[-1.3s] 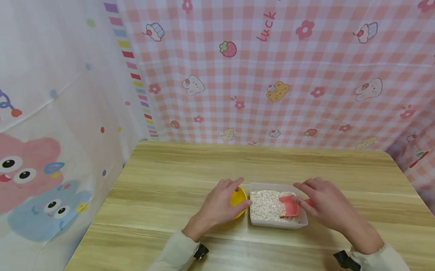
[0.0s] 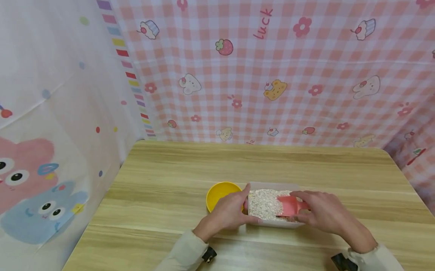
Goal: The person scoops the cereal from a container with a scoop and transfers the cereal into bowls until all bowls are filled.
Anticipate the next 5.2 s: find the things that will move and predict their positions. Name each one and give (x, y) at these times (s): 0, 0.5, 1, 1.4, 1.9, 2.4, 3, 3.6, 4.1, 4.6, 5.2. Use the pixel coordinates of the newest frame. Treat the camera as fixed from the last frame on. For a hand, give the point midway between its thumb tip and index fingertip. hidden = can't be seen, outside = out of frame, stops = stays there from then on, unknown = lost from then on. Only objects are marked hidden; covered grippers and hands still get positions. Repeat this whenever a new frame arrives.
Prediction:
pink plastic scoop: (294, 205) (289, 206) (287, 206) (286, 205) (285, 202) stops
left hand: (253, 198) (253, 198) (252, 198) (252, 198) (252, 198) (252, 198) (243, 194) (219, 189) (217, 193) (221, 195) (225, 194)

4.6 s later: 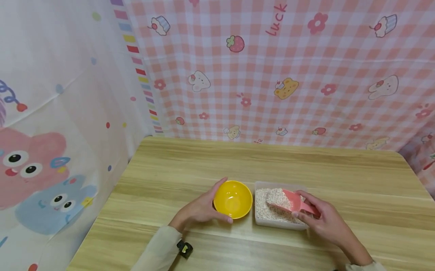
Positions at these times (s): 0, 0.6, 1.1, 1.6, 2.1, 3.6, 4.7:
pink plastic scoop: (294, 202) (294, 201) (296, 198) (296, 196) (296, 193) (265, 187) (260, 189)
right hand: (288, 200) (289, 200) (291, 197) (293, 194) (292, 191) (261, 185) (255, 187)

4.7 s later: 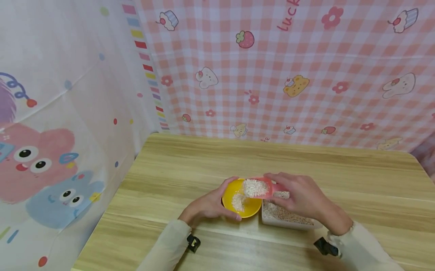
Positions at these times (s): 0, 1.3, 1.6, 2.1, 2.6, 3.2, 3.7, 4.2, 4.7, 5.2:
pink plastic scoop: (268, 189) (258, 190) (259, 188) (280, 186) (310, 193) (314, 198) (309, 199) (305, 199) (300, 198) (292, 198)
left hand: (239, 193) (238, 193) (238, 193) (239, 194) (239, 193) (237, 189) (251, 190) (264, 200) stops
right hand: (263, 186) (258, 188) (259, 186) (274, 186) (304, 191) (307, 197) (301, 197) (299, 197) (294, 196) (287, 195)

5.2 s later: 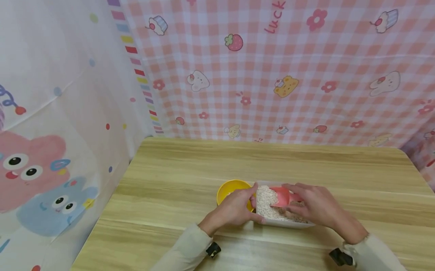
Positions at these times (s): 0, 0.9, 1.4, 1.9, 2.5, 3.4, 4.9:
left hand: (258, 197) (259, 197) (259, 197) (259, 197) (259, 197) (247, 190) (230, 191)

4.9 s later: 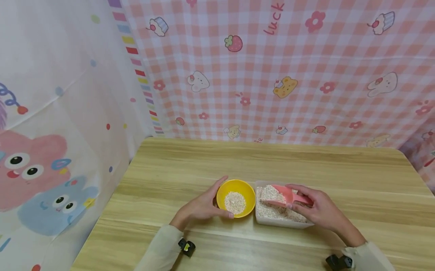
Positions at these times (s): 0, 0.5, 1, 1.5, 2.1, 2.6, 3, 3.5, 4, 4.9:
pink plastic scoop: (287, 196) (288, 196) (288, 196) (288, 195) (288, 194) (281, 190) (276, 189) (272, 188) (269, 187) (266, 189)
right hand: (283, 194) (283, 194) (283, 194) (283, 194) (283, 193) (276, 189) (271, 187) (267, 187) (264, 186) (261, 188)

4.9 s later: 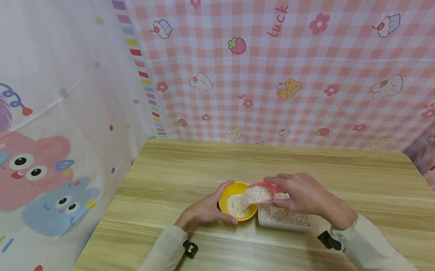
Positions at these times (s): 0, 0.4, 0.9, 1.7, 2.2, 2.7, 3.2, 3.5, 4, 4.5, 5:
pink plastic scoop: (268, 192) (269, 192) (263, 194) (257, 197) (254, 198) (260, 195) (284, 192) (298, 198) (304, 204) (307, 204) (304, 204)
right hand: (264, 190) (264, 190) (259, 193) (250, 196) (248, 197) (256, 193) (279, 191) (294, 196) (298, 202) (301, 203) (295, 204)

